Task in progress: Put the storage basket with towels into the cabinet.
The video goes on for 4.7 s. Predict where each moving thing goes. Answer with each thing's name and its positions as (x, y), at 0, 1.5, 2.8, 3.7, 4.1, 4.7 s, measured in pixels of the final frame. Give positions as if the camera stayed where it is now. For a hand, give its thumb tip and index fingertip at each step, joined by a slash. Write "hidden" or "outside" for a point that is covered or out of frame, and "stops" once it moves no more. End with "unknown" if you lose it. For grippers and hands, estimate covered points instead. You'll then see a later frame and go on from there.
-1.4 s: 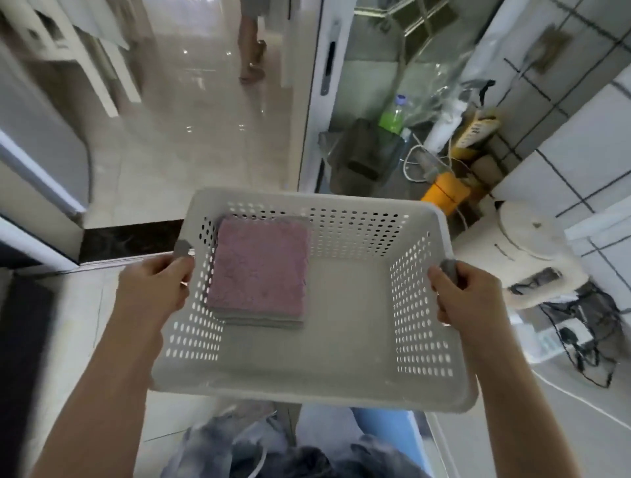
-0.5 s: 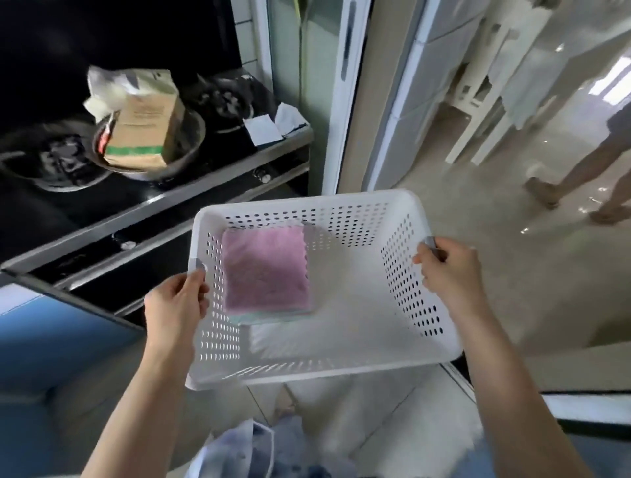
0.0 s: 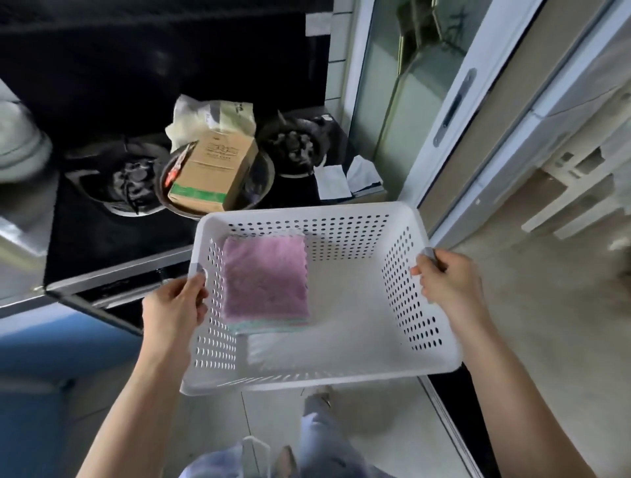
white perforated basket with towels: (317, 299) outside outside outside outside outside
left hand: (202, 272)/(208, 283) outside unknown
right hand: (422, 254)/(414, 263) outside outside outside outside unknown

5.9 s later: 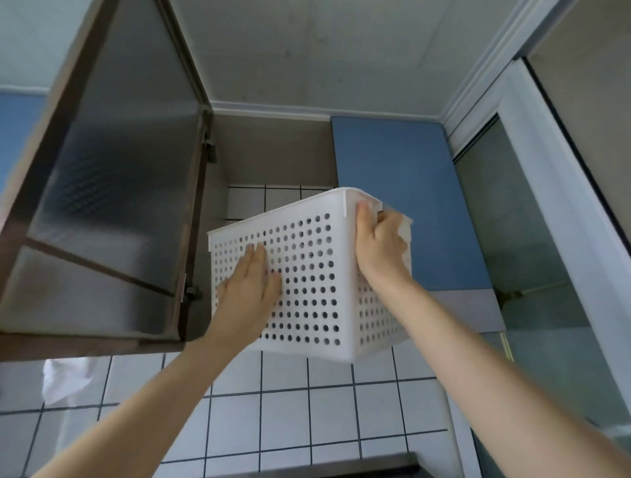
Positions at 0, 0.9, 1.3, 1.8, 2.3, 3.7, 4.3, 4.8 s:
white perforated basket with towels: (311, 274) (273, 272) (267, 286) (264, 297) (258, 300) (224, 300) stops
blue cabinet door: (107, 187) (107, 187) (107, 187) (107, 187) (107, 187) (107, 187) (113, 179) (158, 188)
left hand: (277, 273)/(263, 242) (219, 275)/(200, 245) (252, 314)/(243, 282) (239, 327)/(237, 299) (245, 320)/(228, 298) (179, 366)/(181, 351) (40, 376)/(51, 354) (120, 355)/(129, 342)
right hand: (364, 201)/(367, 218) (321, 275)/(342, 248) (300, 295)/(321, 266) (297, 305)/(318, 307) (286, 310)/(298, 311) (235, 342)/(234, 311) outside (100, 307)/(96, 265)

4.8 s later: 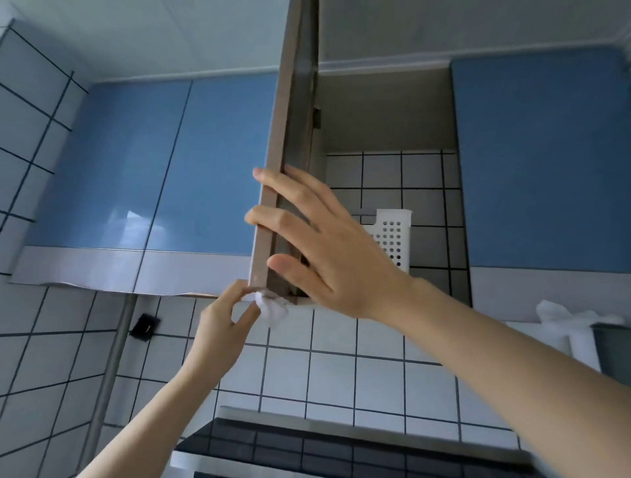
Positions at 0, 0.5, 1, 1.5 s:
blue cabinet door: (294, 143) (374, 169) (373, 185) (370, 183)
left hand: (260, 298)/(268, 288) (348, 309)/(350, 300) (353, 335)/(371, 334) (359, 328)/(373, 331)
right hand: (266, 246)/(255, 211) (474, 259)/(456, 239) (466, 299)/(474, 269) (459, 305)/(470, 272)

